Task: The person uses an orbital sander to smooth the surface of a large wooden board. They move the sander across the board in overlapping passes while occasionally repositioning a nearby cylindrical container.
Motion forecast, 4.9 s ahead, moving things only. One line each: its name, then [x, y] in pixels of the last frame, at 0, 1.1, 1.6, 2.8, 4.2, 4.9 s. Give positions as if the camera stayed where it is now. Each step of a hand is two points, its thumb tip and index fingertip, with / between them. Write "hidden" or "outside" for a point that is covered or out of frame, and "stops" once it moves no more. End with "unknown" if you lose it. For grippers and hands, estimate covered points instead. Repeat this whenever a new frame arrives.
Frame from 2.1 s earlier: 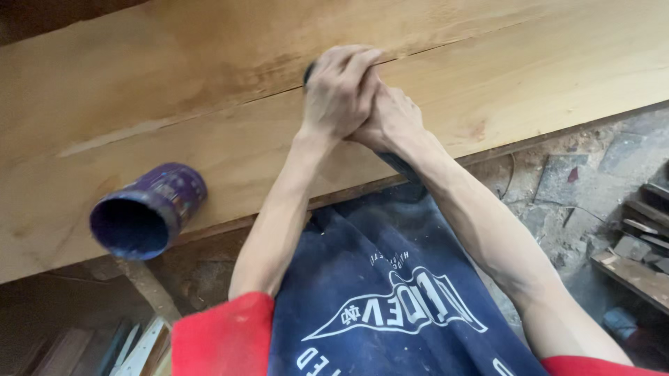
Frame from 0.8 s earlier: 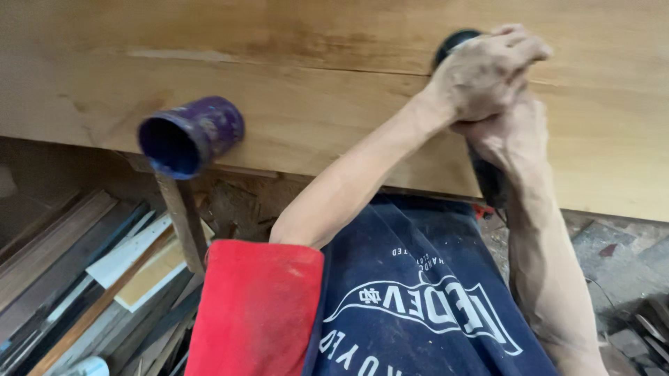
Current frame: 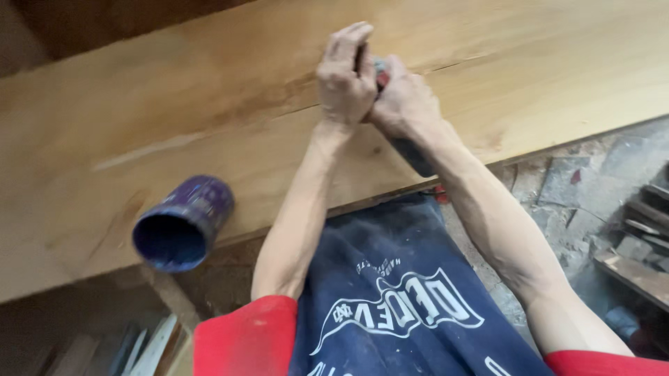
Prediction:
grey and red corded sander: [387, 99] [280, 93] [290, 54] [438, 35] [396, 132] [312, 190]
left hand: [366, 48]/[367, 31] [274, 144]/[249, 127] [267, 139]/[230, 124] [268, 143]/[229, 124] [306, 163]/[285, 133] [295, 218]/[287, 195]
right hand: [354, 109]/[382, 75] [272, 119]/[286, 71] [275, 76]/[286, 54] [414, 36]/[430, 23] [379, 142]/[402, 113] [313, 209]/[335, 170]

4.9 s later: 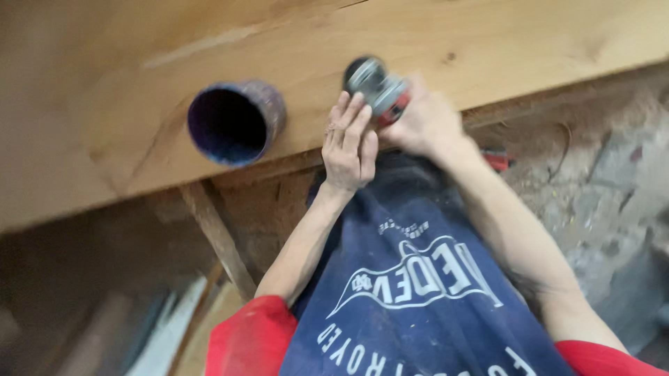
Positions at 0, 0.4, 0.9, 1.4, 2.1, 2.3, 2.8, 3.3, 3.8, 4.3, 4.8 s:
grey and red corded sander: [389, 108] [440, 135] [509, 119] [332, 109] [382, 98] [312, 107] [363, 107] [542, 59] [355, 46] [468, 18] [395, 29]
purple cylindrical container: [236, 122] [236, 122] [236, 122] [236, 122] [255, 134] [168, 158] [129, 177] [185, 144] stops
left hand: [371, 132]/[366, 106] [462, 128]/[470, 110] [545, 105]/[557, 94] [325, 86]/[325, 68] [221, 167]/[199, 136] [149, 197]/[121, 177] [97, 205]/[56, 230] [329, 102]/[296, 73] [289, 82]/[254, 57] [318, 67]/[282, 32] [320, 69]/[282, 33]
right hand: [384, 132]/[412, 93] [428, 142]/[447, 127] [504, 111]/[512, 96] [330, 111]/[343, 92] [362, 116]/[392, 82] [302, 129]/[323, 83] [355, 131]/[382, 89] [515, 62]/[535, 36] [342, 72]/[366, 30] [443, 29]/[463, 0] [376, 39]/[399, 3]

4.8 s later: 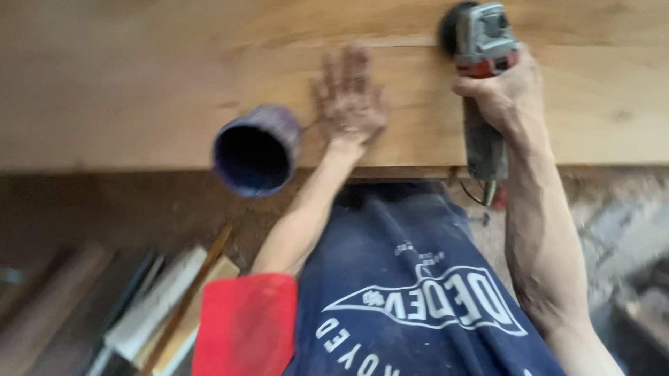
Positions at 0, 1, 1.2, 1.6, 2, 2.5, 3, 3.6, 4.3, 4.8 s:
grey and red corded sander: [484, 75] [291, 7] outside [252, 21] [379, 14] [509, 92] [537, 123] [459, 150] [585, 162] [414, 168]
left hand: [388, 91]/[364, 48] [328, 110]/[308, 82] [327, 109]/[307, 81] [327, 109]/[309, 82] [334, 107]/[315, 79] [354, 112]/[339, 86] [368, 126]/[354, 103] [483, 161]/[487, 132] [619, 160]/[642, 151] [378, 168]/[378, 154]
right hand: [462, 80]/[495, 50] [274, 38]/[283, 0] [253, 23]/[265, 3] [231, 34]/outside [361, 37]/[379, 0] [485, 100]/[511, 79] [516, 142]/[547, 116] [450, 160]/[471, 139] [592, 156]/[588, 160] [400, 176]/[426, 142]

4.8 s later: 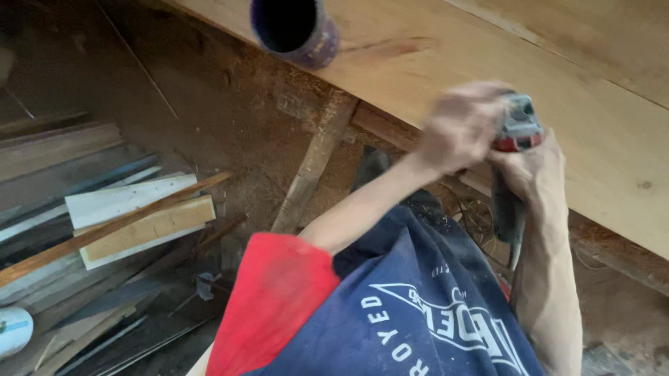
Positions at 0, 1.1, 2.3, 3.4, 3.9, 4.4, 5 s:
grey and red corded sander: [516, 144] [302, 99] [450, 62] [400, 94] [369, 48] [333, 29] [345, 57]
purple cylindrical container: [295, 28] [174, 96] [266, 93] [283, 113] [259, 112] [246, 116] [178, 77]
left hand: [499, 118]/[504, 106] [178, 133]/[144, 113] [252, 123]/[228, 96] [263, 136]/[244, 106] [238, 134]/[221, 108] [223, 136]/[208, 107] [145, 92]/[128, 59]
right hand: [488, 153]/[525, 137] [304, 115]/[314, 78] [424, 77]/[447, 57] [375, 107]/[422, 90] [346, 66]/[367, 51] [308, 43]/[332, 30] [321, 62]/[342, 46]

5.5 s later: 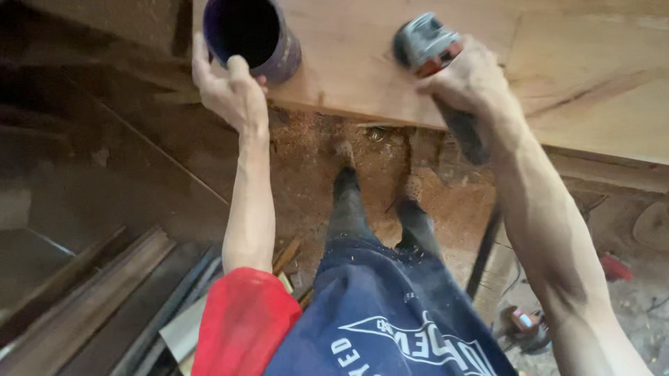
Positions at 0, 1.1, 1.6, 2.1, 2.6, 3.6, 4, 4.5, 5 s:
grey and red corded sander: [439, 65] [605, 85] [525, 5] outside outside outside outside outside [545, 67]
purple cylindrical container: [251, 39] [439, 84] stops
left hand: [235, 66]/[197, 32] [513, 118]/[517, 75] [503, 114]/[497, 88] [509, 112]/[496, 86] [516, 105]/[502, 62] [511, 129]/[507, 88] [519, 127]/[522, 84] [515, 129]/[522, 81] [509, 109]/[493, 75]
right hand: [421, 86]/[451, 50] [588, 95]/[620, 72] [507, 34]/outside [436, 17]/outside outside [645, 3]/outside outside outside [533, 84]/[557, 58]

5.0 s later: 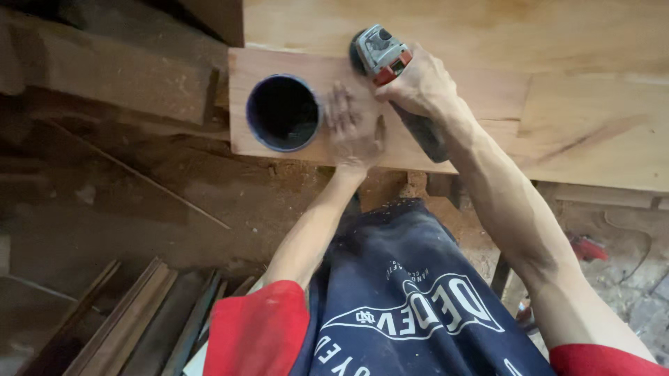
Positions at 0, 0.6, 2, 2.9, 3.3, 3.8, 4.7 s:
grey and red corded sander: [392, 73] [292, 23] [588, 68] [554, 157] [610, 175] [546, 172] [469, 156]
purple cylindrical container: [284, 113] [284, 113] [284, 113] [284, 113] [284, 113] [284, 113] [252, 115]
left hand: [382, 115]/[350, 89] [361, 113]/[356, 116] [377, 99]/[362, 71] [394, 111]/[376, 70] [453, 148]/[433, 104] [451, 144]/[444, 101] [257, 152]/[213, 144]
right hand: [381, 93]/[406, 61] [289, 59]/[297, 18] [561, 82]/[583, 60] [531, 173]/[555, 146] [586, 183]/[606, 166] [523, 183]/[548, 161] [448, 167]/[470, 145]

